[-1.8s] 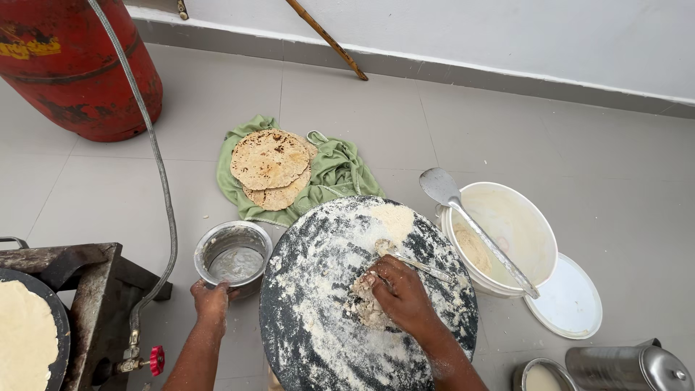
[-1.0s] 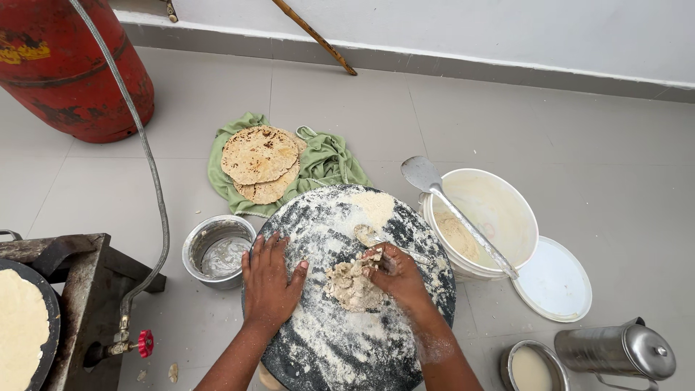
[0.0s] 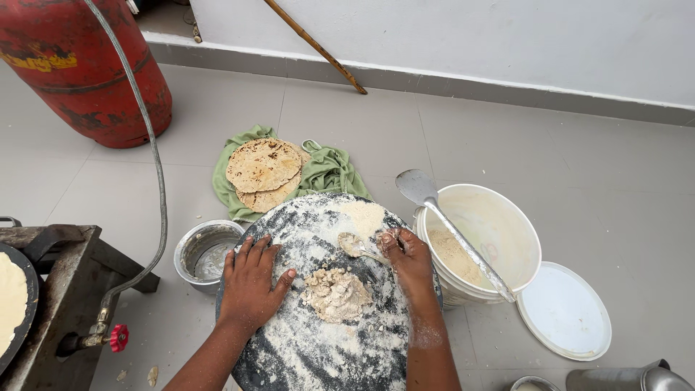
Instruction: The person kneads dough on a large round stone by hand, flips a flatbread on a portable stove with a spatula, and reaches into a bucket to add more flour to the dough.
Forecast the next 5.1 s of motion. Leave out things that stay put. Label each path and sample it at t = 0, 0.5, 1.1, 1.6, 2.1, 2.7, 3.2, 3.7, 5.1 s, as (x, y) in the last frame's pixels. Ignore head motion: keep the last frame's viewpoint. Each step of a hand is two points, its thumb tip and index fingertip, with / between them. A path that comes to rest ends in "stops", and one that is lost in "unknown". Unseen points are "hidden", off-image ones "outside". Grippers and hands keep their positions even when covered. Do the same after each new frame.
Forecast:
small metal spoon: (367, 252) (350, 245) (355, 250) (324, 257) (186, 264) (212, 271) stops
lump of dough: (336, 294) (336, 294) (336, 294) (336, 294) (336, 294) (336, 294) (336, 294) (336, 290) (306, 251)
left hand: (292, 270)/(275, 245) (292, 267)/(277, 244) (347, 284)/(324, 298) (315, 284)/(296, 296) (184, 284)/(178, 288) (193, 255)/(174, 257) (289, 237)/(275, 219) (288, 238)/(277, 225) (288, 233)/(279, 218)
right hand: (386, 237)/(383, 232) (356, 250)/(360, 239) (365, 239)/(379, 226) (351, 234)/(358, 227) (351, 254)/(348, 232) (371, 219)/(371, 202) (366, 232)/(351, 228) (333, 310)/(333, 280) (324, 263)/(318, 236)

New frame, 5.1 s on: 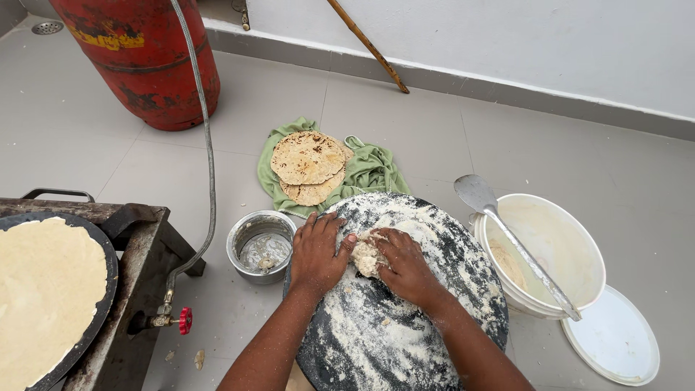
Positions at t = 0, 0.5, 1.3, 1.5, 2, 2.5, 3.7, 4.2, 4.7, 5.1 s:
lump of dough: (370, 254) (383, 274) (408, 269) (392, 230) (397, 287) (373, 264) (369, 306) (391, 246) (404, 271) (401, 248)
left hand: (353, 235)/(341, 219) (351, 237)/(338, 222) (348, 234)/(339, 219) (347, 234)/(337, 213) (348, 235)/(339, 216) (342, 232)/(338, 211) (334, 225)/(329, 217) (344, 230)/(330, 223) stops
right hand: (382, 267)/(376, 240) (416, 261)/(419, 242) (404, 278)/(418, 240) (385, 240)/(395, 219) (418, 300)/(413, 294) (350, 266)/(354, 246) (357, 334)/(356, 313) (380, 256)/(393, 227) (395, 284)/(401, 260) (400, 257)/(402, 231)

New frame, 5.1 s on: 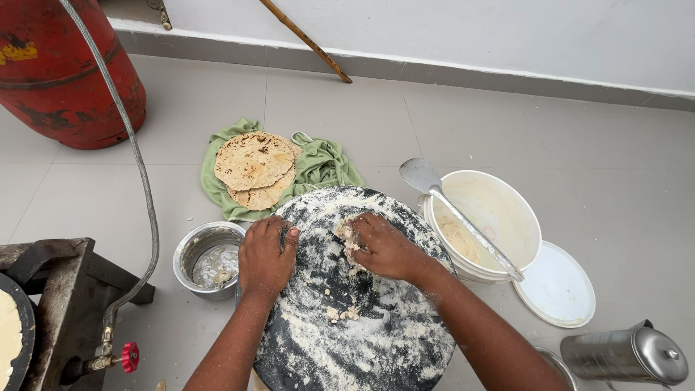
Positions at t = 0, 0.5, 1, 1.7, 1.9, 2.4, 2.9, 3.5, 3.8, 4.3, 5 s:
lump of dough: (351, 239) (359, 253) (359, 253) (358, 254) (358, 255) (358, 255) (357, 256) (357, 257) (370, 252) stops
left hand: (295, 228)/(281, 222) (296, 229)/(282, 223) (293, 229)/(277, 223) (296, 231)/(284, 227) (296, 232)/(284, 227) (298, 230)/(283, 225) (299, 231)/(283, 224) (295, 231)/(281, 226) (294, 235)/(281, 230) (292, 236)/(279, 232) (276, 265)/(265, 250)
right hand: (352, 248)/(351, 221) (380, 220)/(378, 216) (380, 240)/(376, 224) (376, 239)/(369, 223) (381, 233)/(378, 197) (372, 239)/(374, 235) (380, 254)/(376, 245) (372, 267)/(371, 246) (442, 203)/(434, 202) (460, 242)/(467, 246) (445, 240)/(435, 226)

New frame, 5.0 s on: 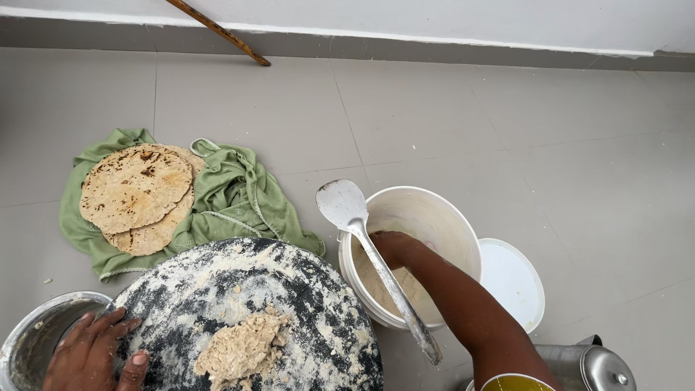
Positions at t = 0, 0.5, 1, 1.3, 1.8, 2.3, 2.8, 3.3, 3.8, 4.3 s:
long metal spatula: (376, 264) (376, 264) (376, 264) (376, 264) (376, 264) (376, 264) (376, 264) (380, 261) (198, 253) outside
left hand: (141, 350)/(128, 327) (150, 346)/(135, 326) (148, 336)/(138, 315) (156, 328)/(144, 305) (149, 331)/(136, 311) (151, 334)/(139, 315) (150, 336)/(137, 316) (152, 328)/(139, 307) outside unknown
right hand: (377, 261)/(367, 244) (389, 297)/(390, 295) (417, 225)/(415, 228) (312, 259)/(321, 241) (252, 325)/(246, 292) (392, 231)/(394, 219) (404, 276)/(409, 255) (382, 290)/(392, 259) (307, 262)/(313, 218) outside

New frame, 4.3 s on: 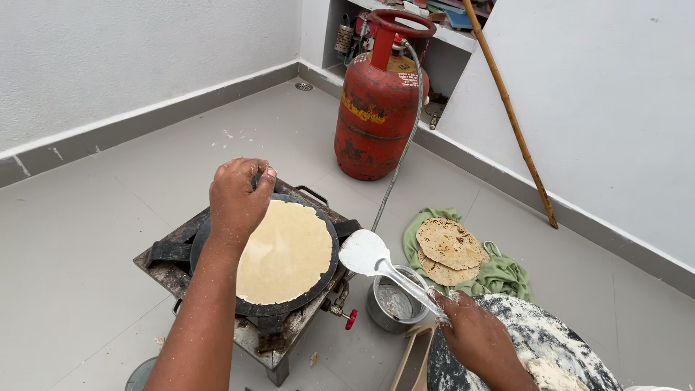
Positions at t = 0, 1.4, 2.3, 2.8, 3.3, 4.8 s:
long metal spatula: (395, 276) (371, 277) (339, 254) (367, 259) (310, 291) (318, 276)
large pale flatbread: (282, 251) (282, 251) (277, 239) (281, 239) (275, 239) (276, 236)
left hand: (275, 174)/(271, 174) (234, 166)/(203, 143) (233, 168)/(204, 147) (233, 168)/(204, 149) unknown
right hand: (443, 326)/(438, 290) (428, 316)/(413, 296) (368, 289)/(367, 264) (416, 286)/(411, 272) (353, 326)/(345, 303) (338, 302)/(336, 292)

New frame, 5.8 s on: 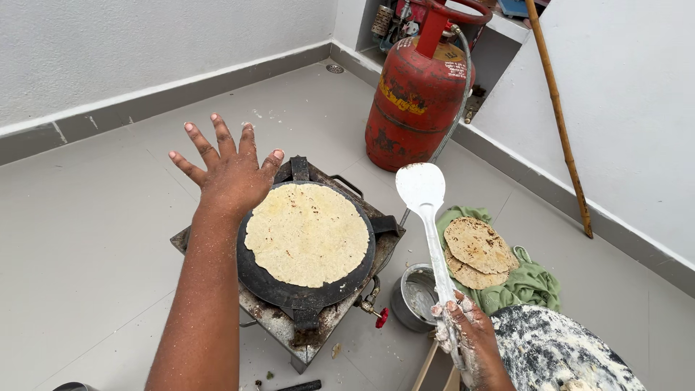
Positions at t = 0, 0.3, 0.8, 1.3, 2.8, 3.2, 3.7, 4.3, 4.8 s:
lump of dough: (576, 386) (576, 386) (576, 386) (576, 386) outside (683, 354) outside outside (691, 351)
long metal spatula: (437, 261) (484, 261) (577, 301) outside outside stops
left hand: (276, 153)/(245, 129) (317, 184)/(290, 151) (385, 338)/(376, 297) (416, 345)/(406, 300) (512, 346)/(506, 310) (512, 345)/(501, 309) (515, 338)/(506, 305) (515, 342)/(504, 309) (516, 347)/(504, 310)
right hand: (450, 309)/(452, 297) (513, 321)/(511, 314) (590, 343)/(576, 340) outside outside/(520, 374) (544, 332)/(540, 326) outside outside/(560, 377) (527, 347)/(536, 328)

